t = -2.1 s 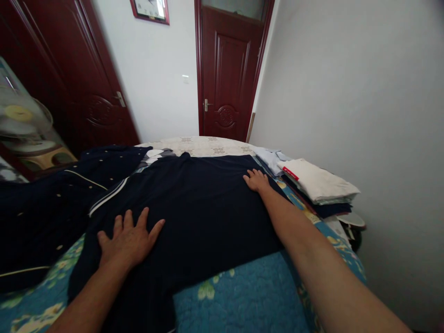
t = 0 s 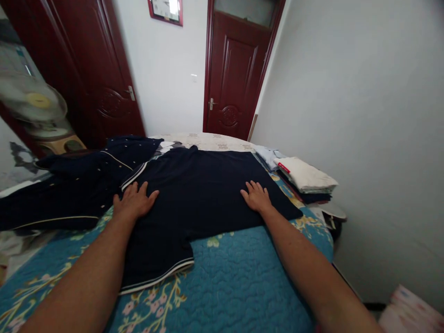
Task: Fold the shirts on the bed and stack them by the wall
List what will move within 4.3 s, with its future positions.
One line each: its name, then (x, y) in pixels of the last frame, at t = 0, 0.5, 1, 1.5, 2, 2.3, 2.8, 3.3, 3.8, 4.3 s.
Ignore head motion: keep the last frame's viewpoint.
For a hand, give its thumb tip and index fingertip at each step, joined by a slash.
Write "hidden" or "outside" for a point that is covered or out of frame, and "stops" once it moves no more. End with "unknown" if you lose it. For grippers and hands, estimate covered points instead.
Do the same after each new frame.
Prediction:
navy polo shirt with white-striped trim: (200, 192) (200, 192) (200, 192) (200, 192) (212, 196) (213, 194) (212, 181) (211, 174) (207, 172) (203, 172)
left hand: (157, 190)/(145, 183) (158, 191)/(146, 182) (143, 217)/(140, 201) (107, 290)/(136, 263) (110, 290)/(131, 269) (111, 277)/(131, 263) (140, 164)/(141, 168) (155, 170)/(149, 169) (141, 177)/(137, 172) (136, 180)/(133, 173)
right hand: (242, 190)/(247, 183) (273, 195)/(277, 189) (282, 203)/(283, 196) (296, 220)/(292, 212) (298, 217)/(294, 212) (297, 216)/(293, 212) (284, 171)/(281, 172) (261, 169)/(266, 164) (271, 175)/(274, 177) (274, 174)/(273, 171)

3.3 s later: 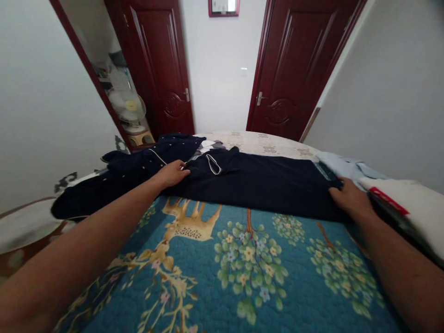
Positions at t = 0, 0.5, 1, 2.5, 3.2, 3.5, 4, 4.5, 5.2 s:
navy polo shirt with white-striped trim: (253, 182) (251, 179) (249, 179) (248, 218) (253, 222) (254, 227) (258, 223) (255, 228) (251, 241)
left hand: (193, 172)/(188, 169) (180, 177)/(178, 170) (175, 180)/(175, 171) (160, 202)/(164, 192) (189, 192)/(187, 194) (189, 196)/(190, 192) (195, 203)/(199, 190) (195, 201)/(192, 190) (171, 208)/(172, 198)
right hand: (333, 189)/(343, 181) (356, 205)/(360, 208) (366, 206)/(360, 198) (405, 244)/(396, 232) (375, 227)/(372, 226) (366, 229)/(360, 220) (211, 228)/(208, 204) (235, 190)/(235, 185) (215, 223)/(221, 205)

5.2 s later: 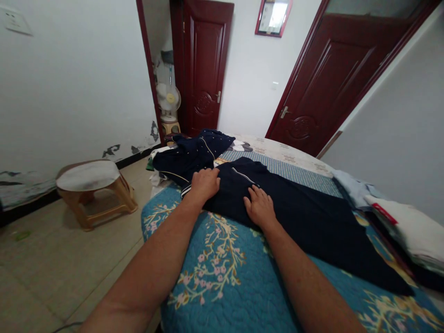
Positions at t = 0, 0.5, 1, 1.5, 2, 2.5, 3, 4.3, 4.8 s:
navy polo shirt with white-striped trim: (276, 209) (281, 210) (278, 205) (277, 201) stops
left hand: (219, 179)/(218, 174) (204, 186)/(202, 184) (197, 187)/(194, 186) (256, 202)/(258, 192) (254, 199)/(251, 188) unknown
right hand: (245, 198)/(249, 189) (247, 198)/(250, 187) (254, 214)/(262, 201) (262, 213)/(266, 201) (313, 214)/(320, 209) (342, 227)/(351, 222) (357, 246)/(370, 244) (235, 173)/(235, 168) (240, 163)/(239, 163)

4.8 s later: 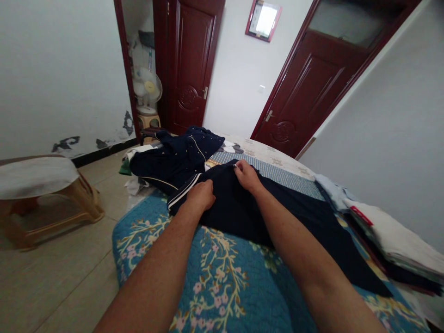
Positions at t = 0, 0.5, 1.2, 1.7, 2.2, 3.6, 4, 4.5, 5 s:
left hand: (211, 196)/(212, 192) (207, 182)/(213, 179) (241, 230)/(242, 215) (241, 219)/(236, 218) (242, 209)/(240, 196) (241, 211)/(235, 192) (240, 211)/(235, 192) (241, 212)/(235, 193) (244, 213)/(237, 195)
right hand: (236, 168)/(234, 167) (238, 219)/(232, 215) (260, 199)/(261, 191) (260, 206)/(258, 202) (244, 208)/(245, 195) (316, 209)/(321, 207) (310, 209)/(308, 203) (305, 195)/(306, 192) (315, 199)/(312, 196)

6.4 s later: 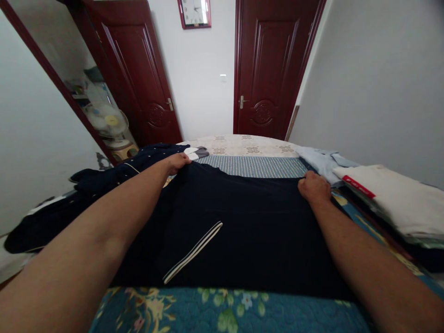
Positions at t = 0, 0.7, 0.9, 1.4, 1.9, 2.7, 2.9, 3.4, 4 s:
navy polo shirt with white-striped trim: (232, 227) (229, 227) (228, 241) (236, 262) (227, 256) (227, 255) (228, 251) (236, 250) (227, 254)
left hand: (194, 160)/(192, 161) (191, 161)/(189, 152) (179, 170)/(178, 163) (152, 248)/(162, 245) (147, 256)/(158, 245) (144, 242)/(143, 241) (141, 237)/(144, 232) (141, 237)/(142, 237) (134, 254)/(154, 241)
right hand: (305, 179)/(306, 178) (319, 177)/(318, 175) (336, 190)/(335, 188) (346, 228)/(340, 223) (356, 234)/(344, 226) (364, 232)/(350, 224) (367, 234)/(350, 227) (373, 236)/(365, 233) (347, 229)/(348, 222)

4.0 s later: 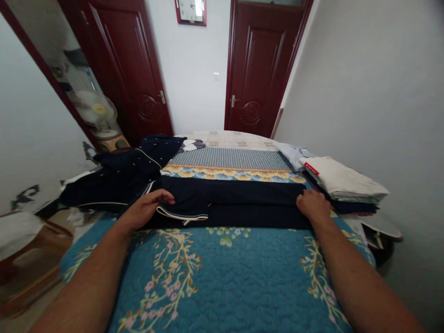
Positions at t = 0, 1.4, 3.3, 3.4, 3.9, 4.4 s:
left hand: (162, 207)/(173, 201) (198, 199)/(194, 184) (200, 200)/(194, 185) (200, 200)/(194, 186) (183, 188)/(187, 184) (180, 190)/(188, 186)
right hand: (302, 196)/(304, 193) (301, 182)/(305, 184) (267, 187)/(275, 182) (281, 186)/(289, 183) (286, 187)/(290, 179) (204, 220)/(198, 216)

